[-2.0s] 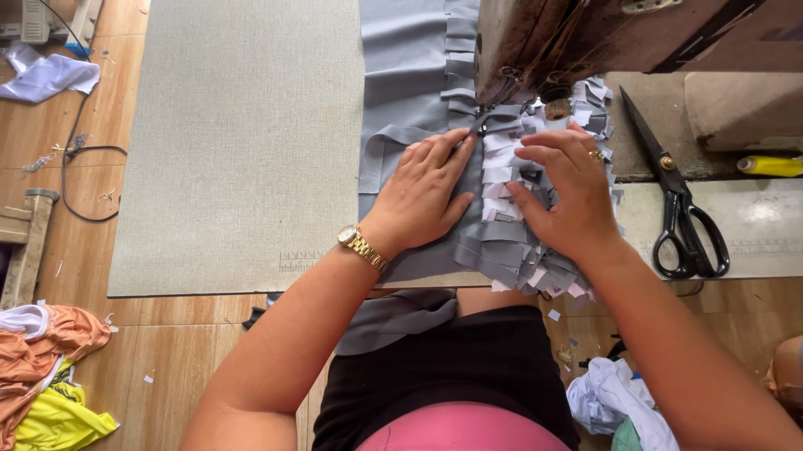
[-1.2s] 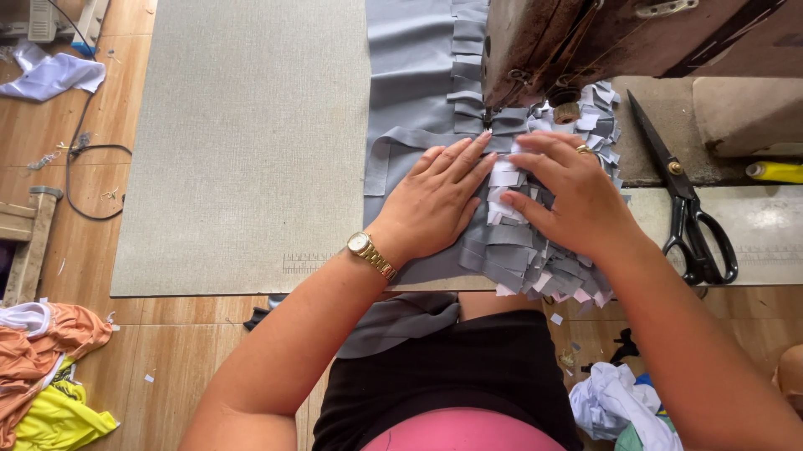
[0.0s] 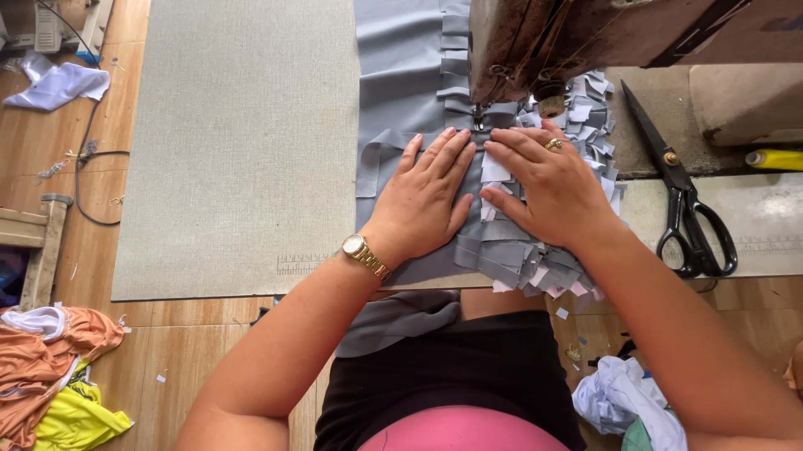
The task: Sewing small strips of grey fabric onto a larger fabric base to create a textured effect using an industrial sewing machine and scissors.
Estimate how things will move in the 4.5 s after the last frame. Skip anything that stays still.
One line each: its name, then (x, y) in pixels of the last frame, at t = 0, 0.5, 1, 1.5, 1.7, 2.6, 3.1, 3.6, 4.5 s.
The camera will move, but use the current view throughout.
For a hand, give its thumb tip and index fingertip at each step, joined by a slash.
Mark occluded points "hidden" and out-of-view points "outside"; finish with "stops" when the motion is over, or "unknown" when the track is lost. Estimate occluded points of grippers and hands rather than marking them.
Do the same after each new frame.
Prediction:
black tailor scissors: (678, 180) (678, 180) (678, 180) (678, 180) (678, 180) (652, 213) (497, 233) (485, 210) (689, 175)
grey fabric strip: (386, 137) (388, 137) (387, 136) (386, 131) (386, 131) (395, 111) (387, 110) (383, 120) (403, 161)
left hand: (469, 201)/(470, 148) (472, 199)/(469, 145) (473, 190)/(468, 137) (472, 185)/(468, 132) (473, 182)/(468, 127) (399, 107)/(402, 103) (383, 97)/(391, 91) (376, 105)/(392, 93) (427, 217)/(419, 169)
right hand: (483, 191)/(486, 147) (491, 185)/(492, 147) (497, 169)/(494, 140) (497, 162)/(497, 137) (497, 163)/(497, 133) (691, 287)/(669, 261) (569, 256)/(523, 280) (512, 234)/(506, 261) (685, 236)/(711, 208)

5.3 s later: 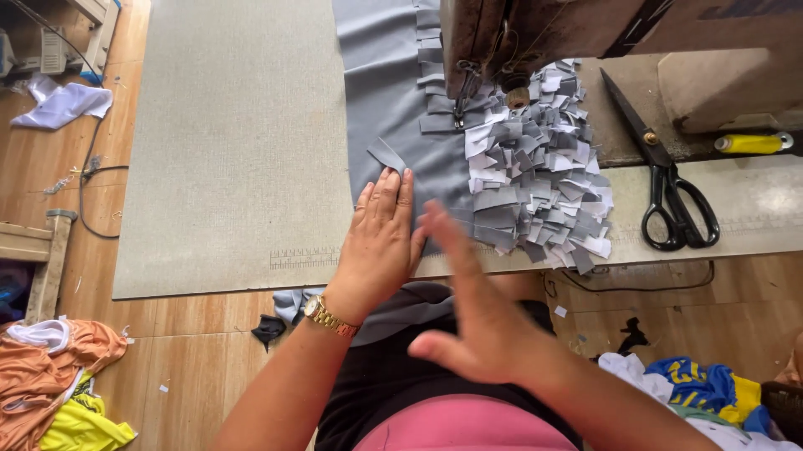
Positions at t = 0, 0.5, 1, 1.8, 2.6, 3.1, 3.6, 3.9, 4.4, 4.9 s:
grey fabric strip: (390, 158) (390, 159) (384, 154) (431, 209) (446, 133) (427, 138) (405, 139) (400, 136) stops
left hand: (421, 226)/(408, 173) (427, 230)/(408, 176) (424, 237)/(414, 184) (388, 212)/(410, 196) (411, 134)/(424, 134) (463, 195)/(458, 145) (454, 200)/(457, 147) stops
right hand: (419, 323)/(440, 210) (463, 264)/(487, 205) (360, 246)/(383, 173) (487, 211)/(453, 180) (483, 130)/(488, 123) (490, 147)/(489, 127) (470, 176)/(466, 146) (468, 184)/(468, 151) (472, 188)/(476, 147) (469, 188)/(481, 157)

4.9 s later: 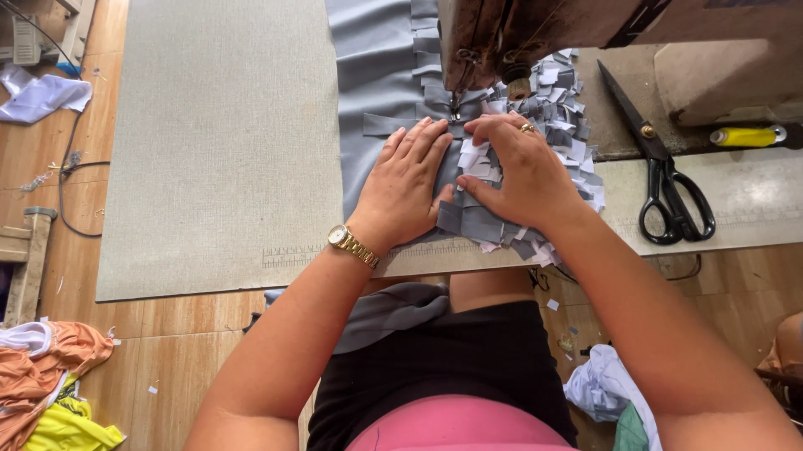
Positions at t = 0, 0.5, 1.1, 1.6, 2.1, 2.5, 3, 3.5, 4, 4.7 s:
grey fabric strip: (391, 125) (387, 126) (394, 109) stops
left hand: (450, 193)/(449, 140) (448, 177)/(449, 126) (325, 121)/(329, 133) (340, 141)/(351, 148) (340, 138)/(353, 148) (338, 143)/(347, 148) (337, 140)/(347, 147) stops
right hand: (466, 181)/(478, 150) (468, 163)/(483, 140) (569, 107)/(583, 149) (587, 102)/(594, 144) (598, 100)/(604, 145) (608, 98)/(615, 144) (617, 93)/(619, 142) (621, 90)/(615, 141) (622, 88)/(612, 139) (610, 85)/(602, 137)

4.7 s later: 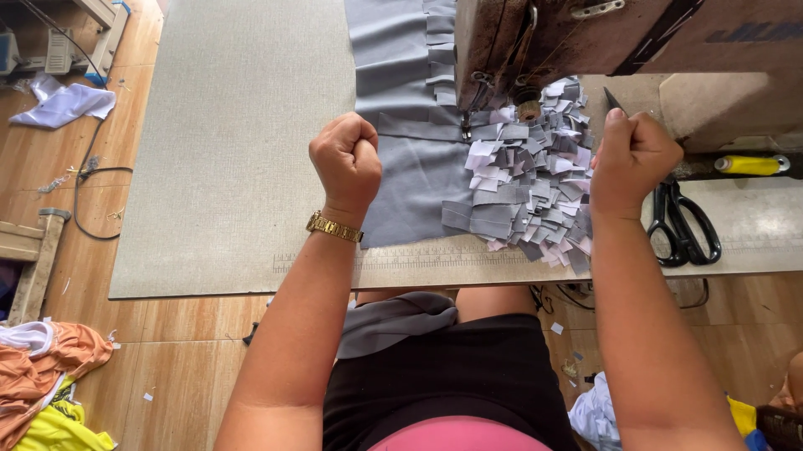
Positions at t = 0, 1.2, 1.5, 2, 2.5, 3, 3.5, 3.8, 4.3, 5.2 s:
left hand: (357, 151)/(368, 157) (356, 151)/(365, 157) (355, 152)/(366, 158) (354, 152)/(365, 158) (354, 151)/(363, 157) (354, 151)/(364, 157) (353, 151)/(363, 157) (354, 150)/(363, 157) (353, 150)/(362, 156) (401, 136)/(406, 113)
right hand: (618, 111)/(610, 161) (619, 110)/(612, 160) (618, 110)/(612, 161) (621, 110)/(613, 160) (622, 111)/(614, 161) (623, 110)/(613, 160) (623, 110)/(614, 159) (623, 109)/(614, 159) (623, 109)/(614, 160) (627, 142)/(636, 149)

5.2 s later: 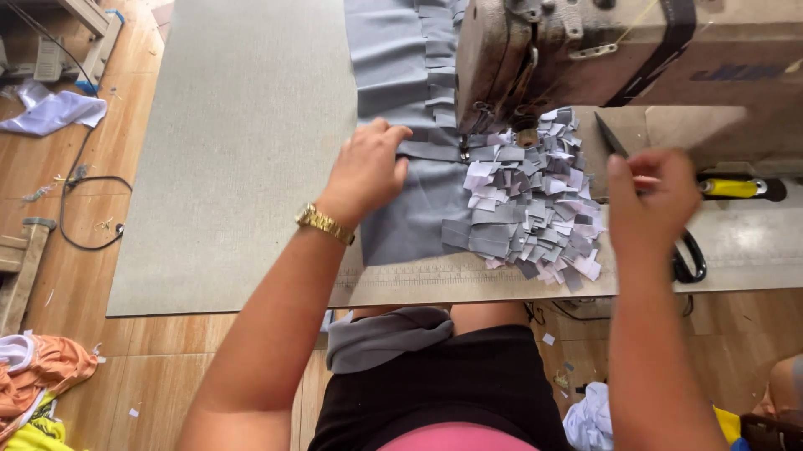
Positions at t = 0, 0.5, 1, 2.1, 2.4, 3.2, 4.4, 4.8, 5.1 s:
black tailor scissors: (665, 225) (646, 201) (539, 272) (554, 274) (652, 222) (646, 192) stops
grey fabric strip: (417, 149) (410, 146) (412, 135) (388, 125) (402, 137) stops
left hand: (404, 155)/(408, 132) (392, 136)/(391, 131) (408, 132)/(401, 126) (376, 114)/(389, 111) (389, 130)/(401, 121) (421, 205)/(406, 156) (428, 207)/(401, 151) (427, 208)/(399, 151) (420, 208)/(400, 153)
right hand: (620, 165)/(629, 173) (645, 265)/(663, 245) (609, 339)/(564, 322) (567, 317)/(575, 299) (632, 256)/(665, 262) (375, 246)/(405, 180) (476, 214)/(485, 174) (510, 220)/(509, 180) (406, 228)/(411, 178)

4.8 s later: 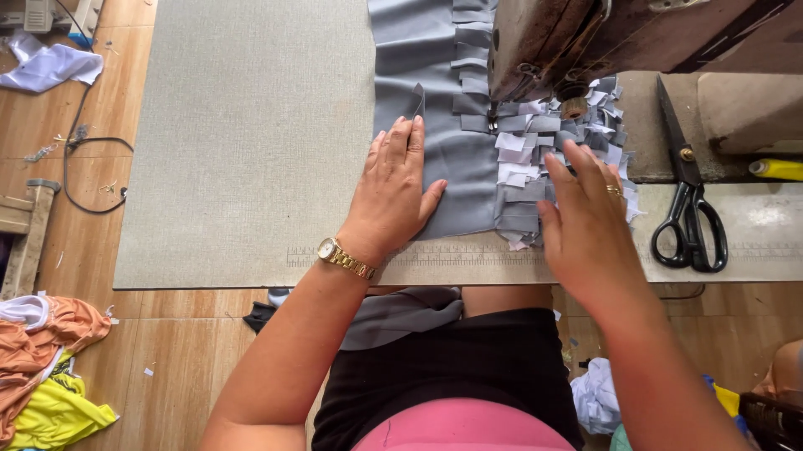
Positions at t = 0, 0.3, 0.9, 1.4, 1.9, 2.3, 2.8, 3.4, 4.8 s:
grey fabric strip: (418, 101) (420, 103) (419, 102) (464, 201) (506, 133) (491, 137) (505, 138) (499, 142) (499, 139)
left hand: (446, 185)/(418, 122) (438, 184)/(419, 124) (437, 175)/(420, 118) (457, 189)/(466, 183) (483, 134)/(494, 121) (470, 134)/(473, 117) (484, 156)/(493, 144) (482, 164)/(493, 145) (468, 169)/(484, 151)
right hand: (539, 202)/(541, 158) (425, 208)/(432, 153) (510, 210)/(528, 164) (490, 196)/(461, 192) (513, 122)/(516, 123) (521, 129)/(528, 129) (522, 132)/(535, 123) (506, 148)/(504, 147) (510, 167)/(508, 153)

